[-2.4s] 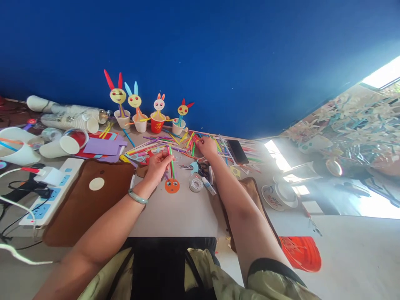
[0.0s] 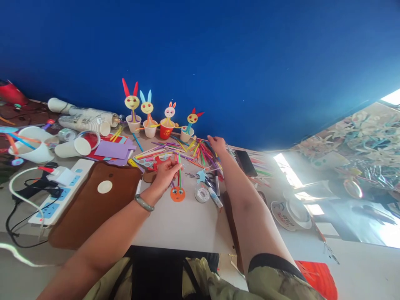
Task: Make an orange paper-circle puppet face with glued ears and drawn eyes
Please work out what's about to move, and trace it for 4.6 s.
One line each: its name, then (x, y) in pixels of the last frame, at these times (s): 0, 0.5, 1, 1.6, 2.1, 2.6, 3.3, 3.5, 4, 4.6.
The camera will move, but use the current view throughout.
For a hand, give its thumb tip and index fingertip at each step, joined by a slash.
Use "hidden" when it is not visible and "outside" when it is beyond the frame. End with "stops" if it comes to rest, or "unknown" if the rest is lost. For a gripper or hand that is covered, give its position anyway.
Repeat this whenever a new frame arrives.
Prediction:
pink plastic straw: hidden hidden hidden (210, 141) (194, 162) (186, 168) (184, 174) stops
left hand: (184, 163)/(180, 168) (186, 163)/(181, 169) (184, 162)/(180, 168) (184, 162)/(180, 167) (184, 162)/(179, 166) (185, 162)/(181, 167) (188, 165)/(182, 170) (188, 166)/(182, 171) (189, 168)/(185, 169) (190, 168)/(188, 172)
right hand: (206, 139)/(208, 144) (208, 142)/(208, 142) (208, 143)/(205, 142) (207, 142)/(209, 143) (193, 165)/(194, 167) (186, 173)/(186, 173) (183, 175)/(183, 177) stops

